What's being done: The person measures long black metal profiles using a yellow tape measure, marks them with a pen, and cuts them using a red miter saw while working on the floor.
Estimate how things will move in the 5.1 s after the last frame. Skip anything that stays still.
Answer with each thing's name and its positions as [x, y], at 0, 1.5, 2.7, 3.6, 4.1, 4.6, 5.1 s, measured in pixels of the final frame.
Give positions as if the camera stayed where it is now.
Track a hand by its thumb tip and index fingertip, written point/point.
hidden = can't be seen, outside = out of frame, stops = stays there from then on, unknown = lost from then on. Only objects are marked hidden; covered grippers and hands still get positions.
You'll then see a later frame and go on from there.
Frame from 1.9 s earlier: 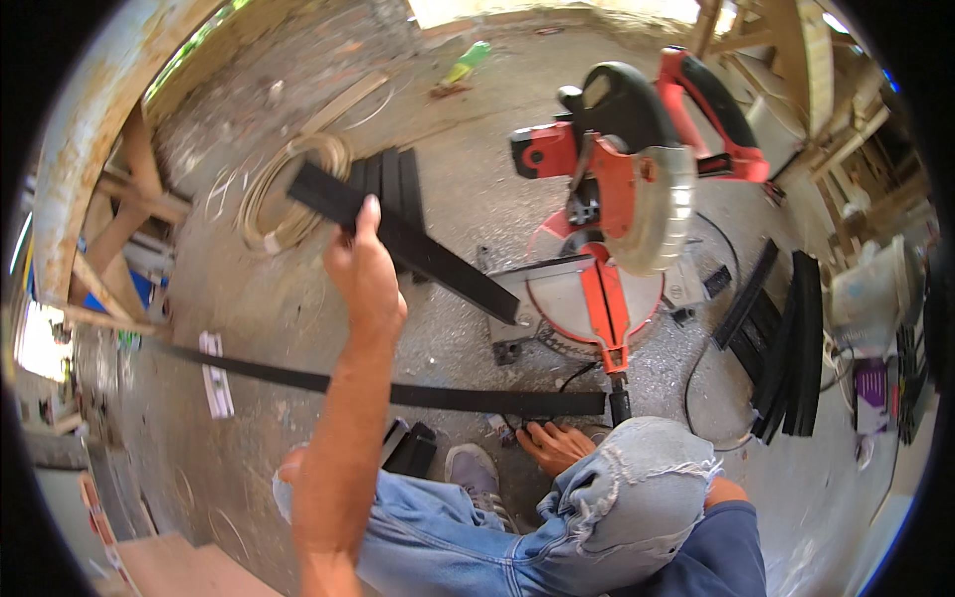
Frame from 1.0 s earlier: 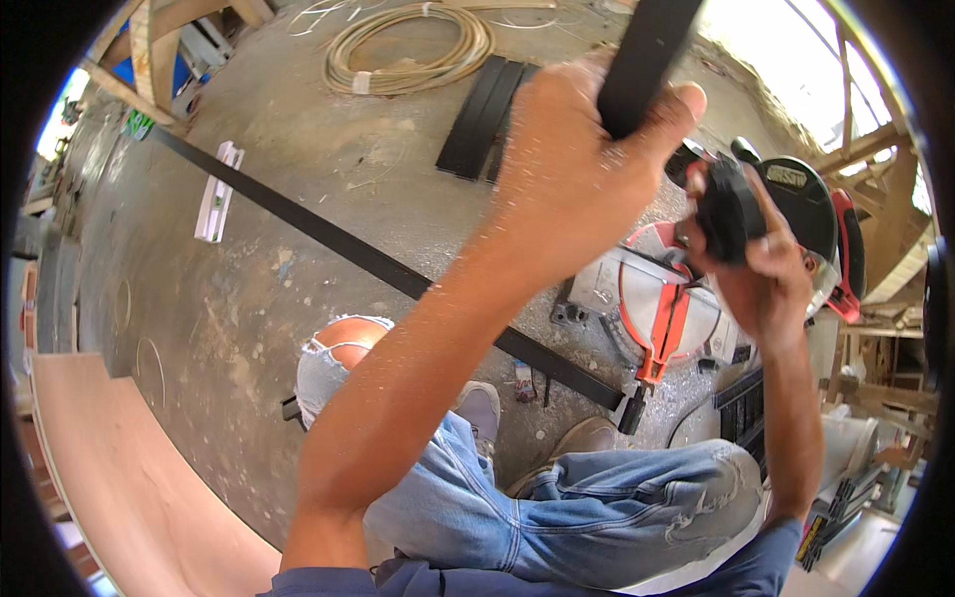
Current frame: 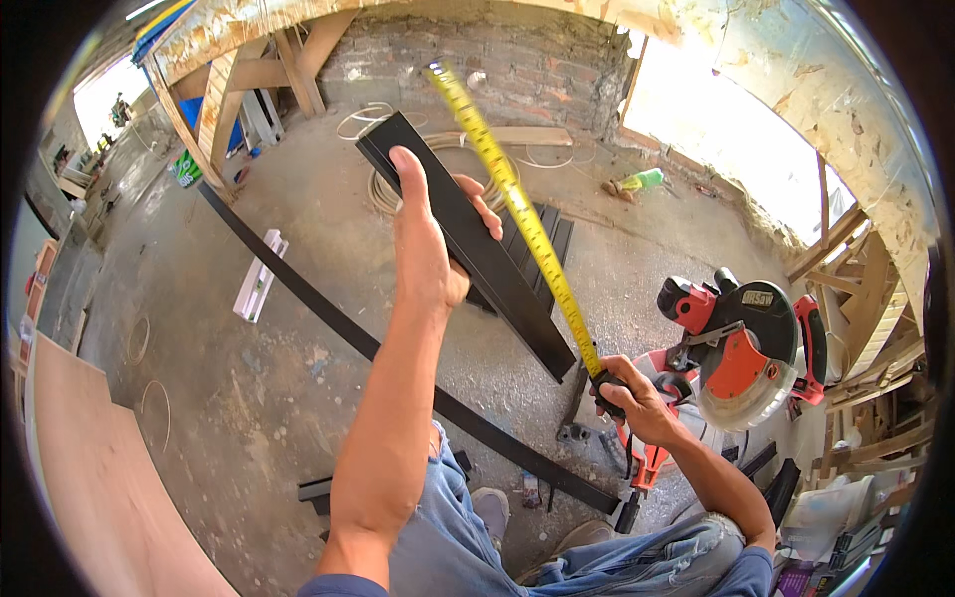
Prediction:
short black metal profile: [477, 251] [442, 266] [423, 261] [499, 300] [594, 377] [631, 405] [575, 381]
yellow and black tape measure: [609, 394] [642, 372] [648, 370] [628, 414] hidden hidden hidden
left hand: [388, 155]/[470, 188] [279, 168]/[344, 162] [264, 169]/[334, 164] [508, 184]/[502, 232] [647, 350]/[616, 359] [644, 415]/[638, 390] [632, 409]/[642, 404]
right hand: [603, 388]/[597, 369] [630, 381]/[638, 343] [631, 383]/[646, 344] [615, 424]/[618, 398] [516, 520]/[528, 490] [615, 411]/[609, 407] [617, 398]/[605, 408]

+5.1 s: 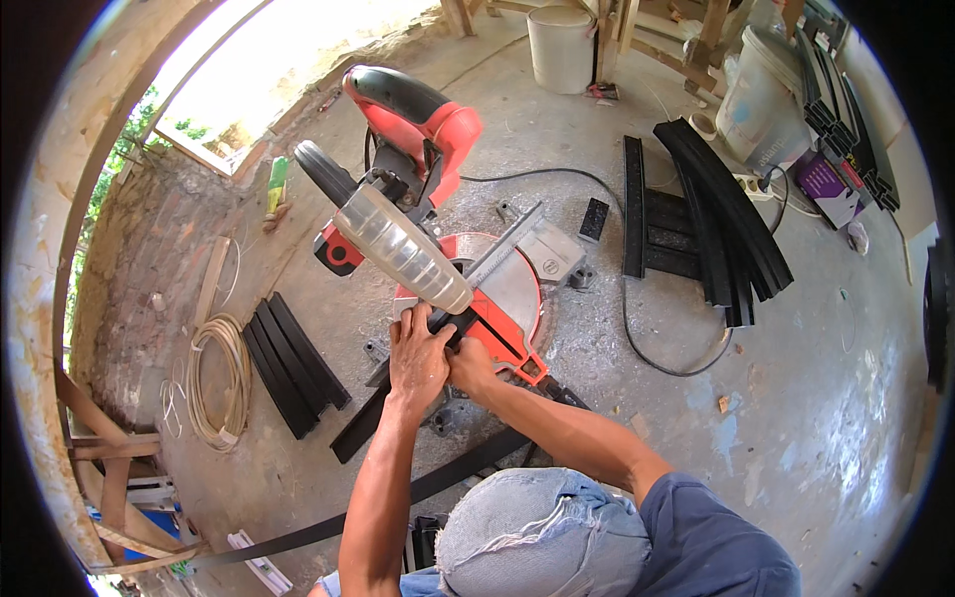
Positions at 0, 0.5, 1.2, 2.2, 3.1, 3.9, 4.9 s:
short black metal profile: [385, 400] [391, 395] [402, 383] [405, 381] stops
red miter saw: [403, 231] [403, 231] [430, 245] [472, 279] [468, 274] [463, 279] [460, 274]
left hand: [444, 348]/[448, 330] [457, 354]/[447, 323] [458, 347]/[454, 320] [462, 346]/[457, 319] stops
right hand: [435, 349]/[445, 361] [469, 380]/[486, 390] [445, 125]/[440, 73] [567, 265]/[565, 226] [556, 237]/[544, 214] [569, 180]/[546, 225] [557, 163]/[538, 209]

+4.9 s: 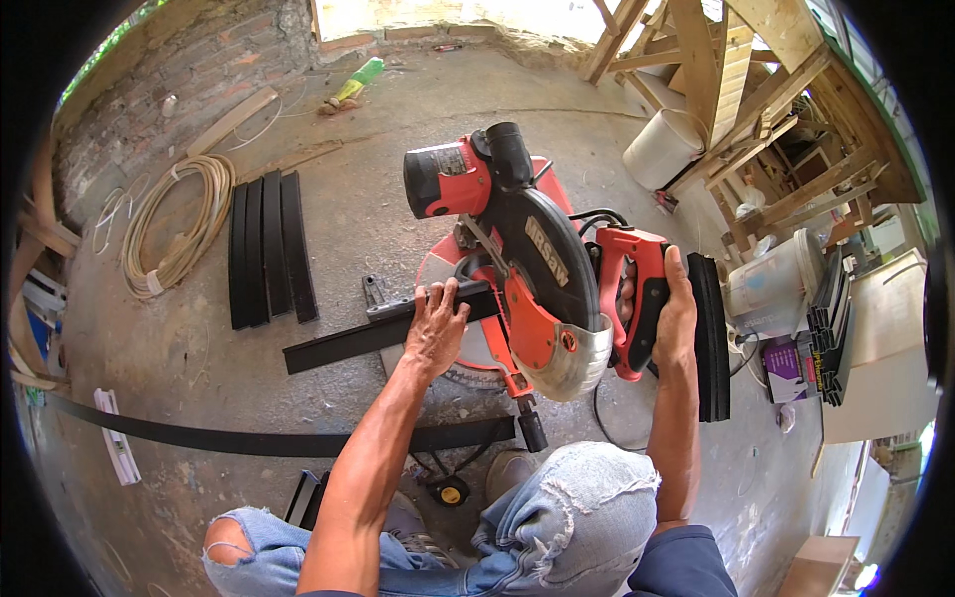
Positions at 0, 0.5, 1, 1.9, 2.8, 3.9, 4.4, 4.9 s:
left hand: [462, 328]/[461, 307] [464, 329]/[462, 308] [445, 335]/[451, 309] [431, 334]/[450, 306] stops
right hand: [677, 249]/[633, 266] [679, 267]/[632, 281] [679, 264]/[630, 280] [678, 260]/[629, 280] [678, 263]/[628, 282] [671, 222]/[628, 255] stops

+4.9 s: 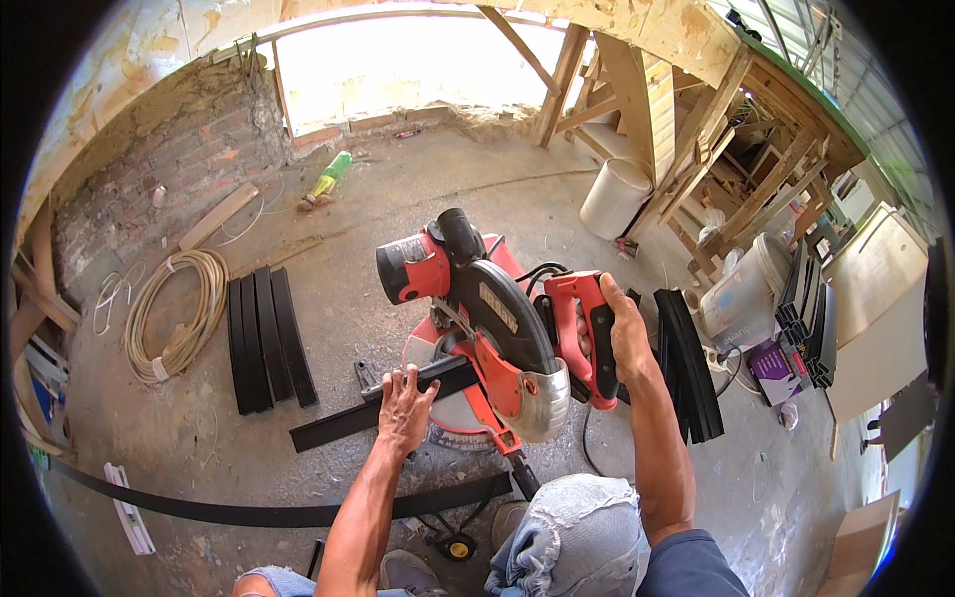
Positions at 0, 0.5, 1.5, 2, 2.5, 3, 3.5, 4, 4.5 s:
short black metal profile: [375, 412] [376, 412] [375, 413] [375, 414] [375, 415] [375, 414] [375, 413] [367, 413] [390, 397]
red miter saw: [492, 333] [494, 334] [494, 334] [495, 337] [495, 341] [492, 348] [493, 350] [496, 329] [493, 279]
left hand: [423, 404]/[436, 383] [422, 408]/[435, 382] [422, 407]/[436, 382] [422, 404]/[437, 382] [423, 402]/[437, 383] [422, 402]/[437, 383] [422, 411]/[434, 383] [422, 409]/[434, 383] [357, 403]/[334, 392]
right hand: [610, 273]/[580, 310] [612, 276]/[580, 313] [612, 276]/[581, 314] [617, 286]/[582, 321] [620, 301]/[584, 332] [622, 321]/[584, 346] [619, 341]/[582, 364] [610, 297]/[578, 339] [553, 184]/[540, 217]

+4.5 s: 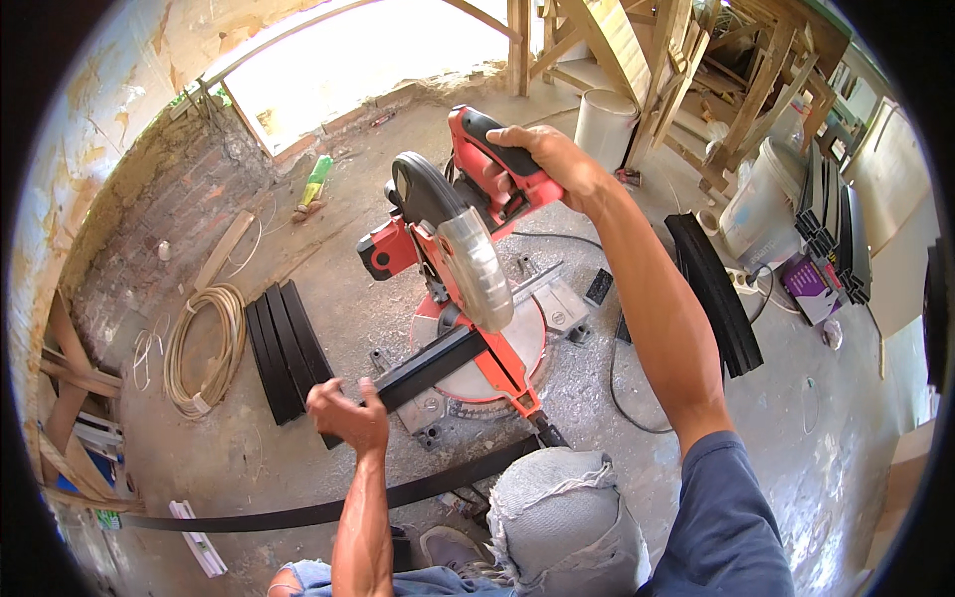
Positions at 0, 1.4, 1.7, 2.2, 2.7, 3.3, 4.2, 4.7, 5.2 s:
short black metal profile: [406, 381] [274, 438] [260, 447] [261, 449] [243, 451] [234, 459] [220, 461] [235, 453] [197, 468]
yellow and black tape measure: [494, 518] [494, 518] [494, 518] [494, 518] [494, 518] [494, 518] [371, 425] [244, 417] [412, 396]
left hand: [376, 392]/[351, 387] [172, 462]/[175, 461] [165, 475]/[167, 471] [168, 468]/[170, 464] [161, 476]/[163, 470] [129, 493]/[133, 479] [173, 414]/[189, 408] [192, 409]/[203, 408] [122, 478]/[147, 436]
right hand: [493, 135]/[494, 172] [396, 385]/[382, 378] [383, 382]/[368, 382] [379, 411]/[378, 395] [372, 400]/[367, 394] [392, 406]/[401, 421] [386, 433]/[368, 404] [264, 438]/[237, 377] [423, 407]/[401, 386]

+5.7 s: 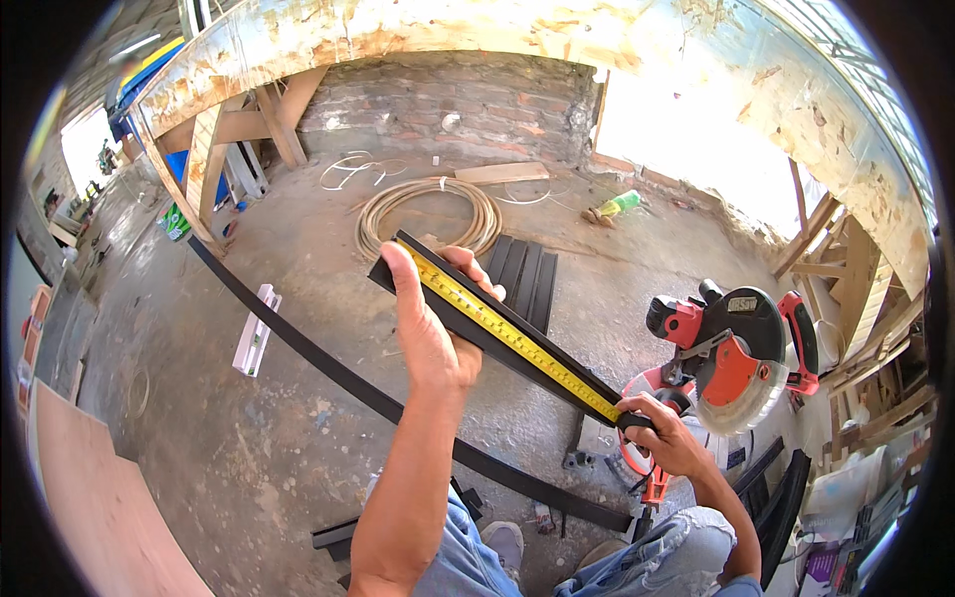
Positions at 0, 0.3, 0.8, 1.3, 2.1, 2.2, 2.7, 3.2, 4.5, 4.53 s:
short black metal profile: [500, 340] [498, 337] [477, 343] [472, 341] [472, 339] [474, 339] [478, 340] [437, 337] [397, 500] [397, 500]
yellow and black tape measure: [637, 424] [654, 419] [685, 407] [684, 409] [685, 411] [685, 411] [685, 413] [656, 451] [560, 556] [560, 556]
left hand: [374, 253]/[458, 259] [378, 239]/[442, 247] [300, 246]/[355, 238] [294, 244]/[347, 237] [291, 247]/[349, 235] [292, 247]/[349, 236] [293, 249]/[354, 235] [246, 237]/[328, 214] [320, 513]/[290, 528] [315, 510]/[288, 525]
right hand: [629, 437]/[621, 413] [645, 429]/[640, 398] [664, 421]/[668, 381] [663, 423]/[670, 380] [665, 422]/[674, 382] [666, 422]/[674, 381] [669, 424]/[675, 385] [641, 469]/[641, 438] [564, 519]/[571, 490] [563, 518]/[571, 491]

